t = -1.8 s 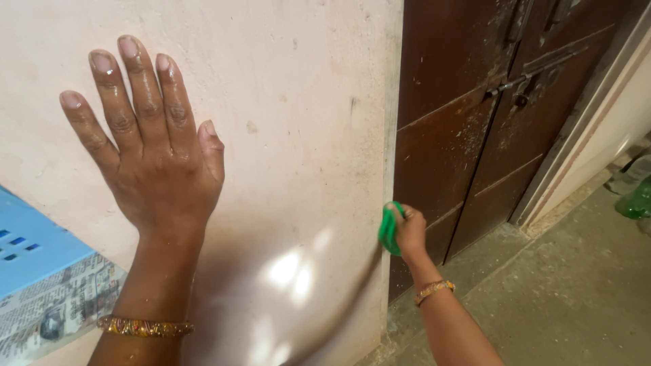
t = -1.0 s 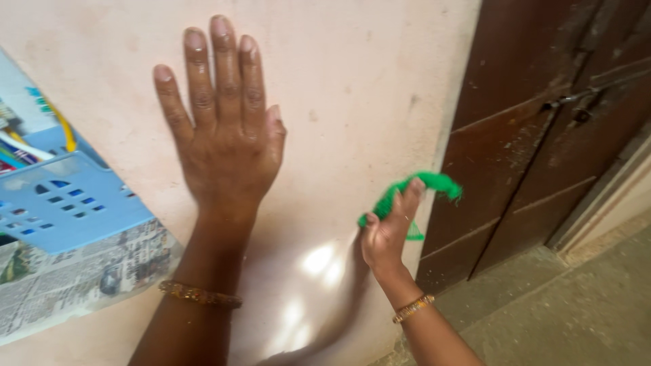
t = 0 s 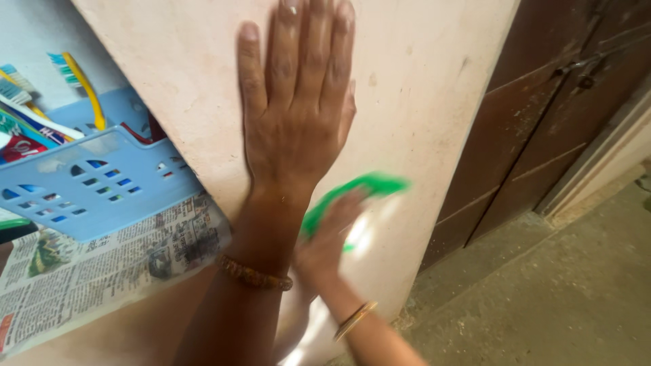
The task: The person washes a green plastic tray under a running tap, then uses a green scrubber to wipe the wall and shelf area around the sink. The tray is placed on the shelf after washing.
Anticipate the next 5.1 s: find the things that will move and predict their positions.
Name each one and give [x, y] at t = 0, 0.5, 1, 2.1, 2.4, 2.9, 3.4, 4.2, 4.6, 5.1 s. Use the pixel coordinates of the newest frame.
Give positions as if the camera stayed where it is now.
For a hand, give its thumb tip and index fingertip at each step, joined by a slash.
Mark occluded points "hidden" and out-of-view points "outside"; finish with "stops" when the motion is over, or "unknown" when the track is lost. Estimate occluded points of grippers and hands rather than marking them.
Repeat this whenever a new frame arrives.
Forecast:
green mesh scrubber: [346, 199] [379, 219] [378, 242] [322, 218] [389, 241] [365, 240] [369, 192] [359, 182] [393, 199] [275, 195]
left hand: [341, 88]/[338, 21] [292, 245]/[301, 223] [301, 225]/[302, 204] [275, 258]/[274, 243] [264, 261]/[271, 246] [265, 261]/[266, 248] [264, 256]/[265, 246] [259, 258]/[260, 248] [264, 269]/[264, 262] [272, 281]/[262, 261]
right hand: [295, 228]/[339, 199] [358, 224]/[396, 214] [366, 244]/[393, 237] [287, 250]/[317, 217] [378, 231]/[411, 227] [335, 257]/[375, 231] [340, 215]/[386, 184] [324, 213]/[366, 177] [369, 205]/[415, 184] [225, 250]/[257, 187]

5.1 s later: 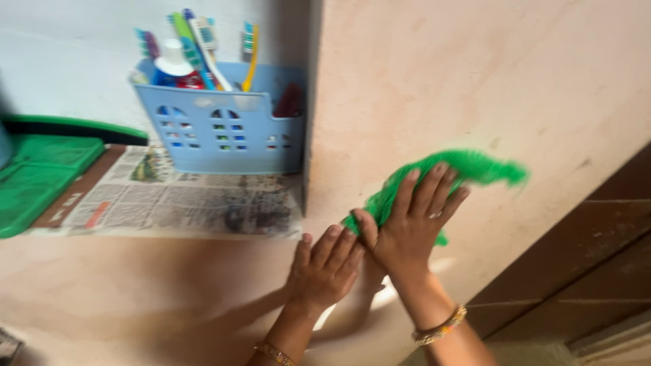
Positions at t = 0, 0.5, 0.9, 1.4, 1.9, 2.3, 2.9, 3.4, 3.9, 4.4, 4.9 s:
green mesh scrubber: [425, 179] [342, 171] [390, 108] [340, 237] [313, 236] [330, 271] [316, 296] [376, 313] [516, 275] [498, 279] [496, 274]
left hand: [358, 256]/[364, 234] [313, 294]/[313, 269] [305, 306]/[309, 287] [223, 269]/[231, 258] [183, 318]/[193, 308] [164, 337]/[171, 329] [265, 308]/[276, 303] [278, 326]/[290, 324] [340, 333]/[349, 331] [345, 349]/[349, 343] [339, 359]/[342, 351]
right hand: [353, 207]/[418, 165] [302, 233]/[306, 181] [324, 182]/[349, 104] [336, 268]/[315, 244] [294, 266]/[298, 235] [320, 288]/[322, 270] [335, 290]/[343, 297] [407, 302]/[417, 318] [518, 270]/[534, 283] [481, 276]/[509, 281] [480, 276]/[508, 272]

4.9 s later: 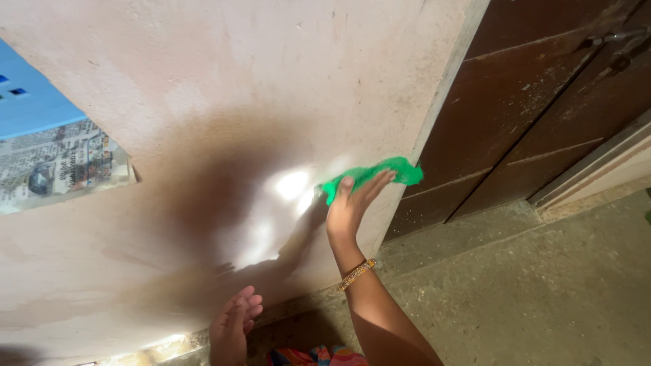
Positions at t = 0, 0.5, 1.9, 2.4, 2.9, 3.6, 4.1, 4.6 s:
green mesh scrubber: [370, 178] [348, 178] [356, 175] [390, 167] [333, 200] [340, 193] [362, 177] [354, 189]
left hand: [239, 300]/[249, 291] [230, 311]/[238, 300] [277, 274]/[282, 261] [252, 291]/[255, 276] [236, 299]/[244, 285] [224, 321]/[223, 303] [247, 302]/[247, 290] [321, 237]/[307, 211]
right hand: [348, 184]/[388, 173] [312, 196]/[362, 171] [313, 197]/[364, 169] [345, 180]/[404, 156] [288, 222]/[343, 192] [290, 217]/[339, 190] [312, 192]/[372, 174] [313, 209]/[361, 182]

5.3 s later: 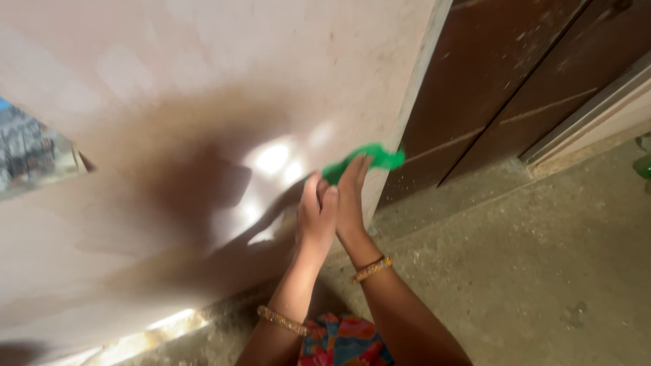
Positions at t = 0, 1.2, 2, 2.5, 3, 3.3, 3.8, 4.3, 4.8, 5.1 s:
green mesh scrubber: [358, 163] [371, 175] [361, 182] [338, 190] [288, 202] [304, 210] [302, 212] [295, 203] [310, 178] [338, 171]
left hand: [334, 192]/[319, 177] [354, 215]/[337, 194] [358, 226]/[343, 202] [316, 220]/[302, 202] [242, 235]/[233, 224] [216, 244]/[207, 228] [198, 242]/[199, 224] [193, 233]/[195, 215] [230, 236]/[230, 211] [291, 210]/[293, 188]
right hand: [322, 183]/[360, 160] [344, 189]/[376, 168] [352, 187]/[371, 170] [311, 207]/[339, 179] [264, 223]/[292, 187] [289, 208]/[322, 189] [289, 215]/[315, 188] [279, 207]/[310, 185] [290, 209]/[324, 167] [316, 201]/[347, 155]

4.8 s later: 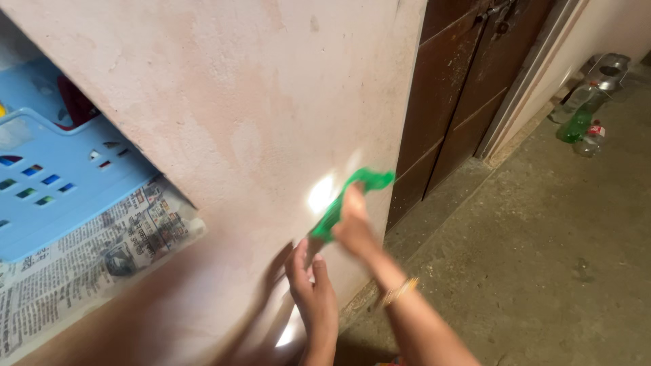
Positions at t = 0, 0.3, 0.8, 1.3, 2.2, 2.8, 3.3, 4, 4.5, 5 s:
green mesh scrubber: [346, 199] [370, 184] [407, 148] [419, 103] [321, 176] [289, 174] [310, 116] [307, 178] [313, 215] [313, 237]
left hand: [317, 257]/[304, 240] [355, 220]/[347, 205] [391, 176]/[384, 168] [400, 159]/[392, 151] [331, 232]/[316, 221] [264, 293]/[236, 286] [254, 325]/[237, 310] [262, 297]/[238, 286] [303, 291]/[285, 283] [318, 265]/[307, 252]
right hand: [340, 230]/[352, 188] [361, 214]/[372, 171] [402, 168]/[418, 124] [425, 88]/[425, 75] [323, 206]/[317, 195] [263, 217]/[264, 180] [278, 138]/[308, 94] [276, 211]/[304, 178] [287, 251]/[301, 225] [297, 259]/[298, 240]

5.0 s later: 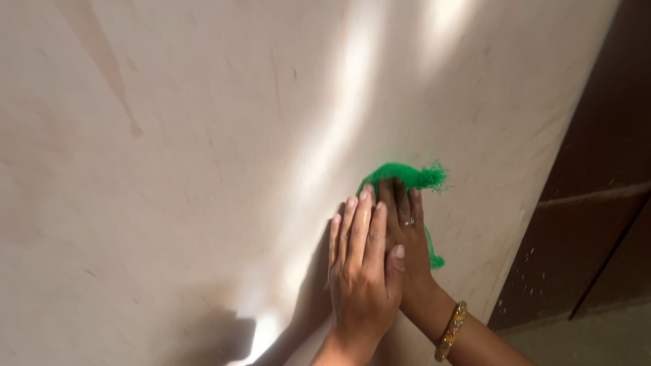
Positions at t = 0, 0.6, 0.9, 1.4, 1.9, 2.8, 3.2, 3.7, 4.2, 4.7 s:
green mesh scrubber: [402, 186] outside [467, 14] [530, 11] [511, 47] outside [571, 131] [612, 147] [620, 139] [634, 133]
left hand: [395, 248]/[378, 209] outside [449, 128]/[424, 22] [488, 74]/outside [489, 188]/[465, 88] [506, 197]/[476, 63] [505, 197]/[472, 60] [524, 193]/[500, 52] [512, 176]/[505, 63] [516, 170]/[518, 66]
right hand: [356, 234]/[370, 193] [375, 29]/outside [371, 118]/[402, 37] [390, 39]/outside [413, 105]/[466, 30] outside [493, 163]/[582, 87] [523, 187]/[610, 112] [535, 171]/[622, 96] [555, 162]/[644, 88]

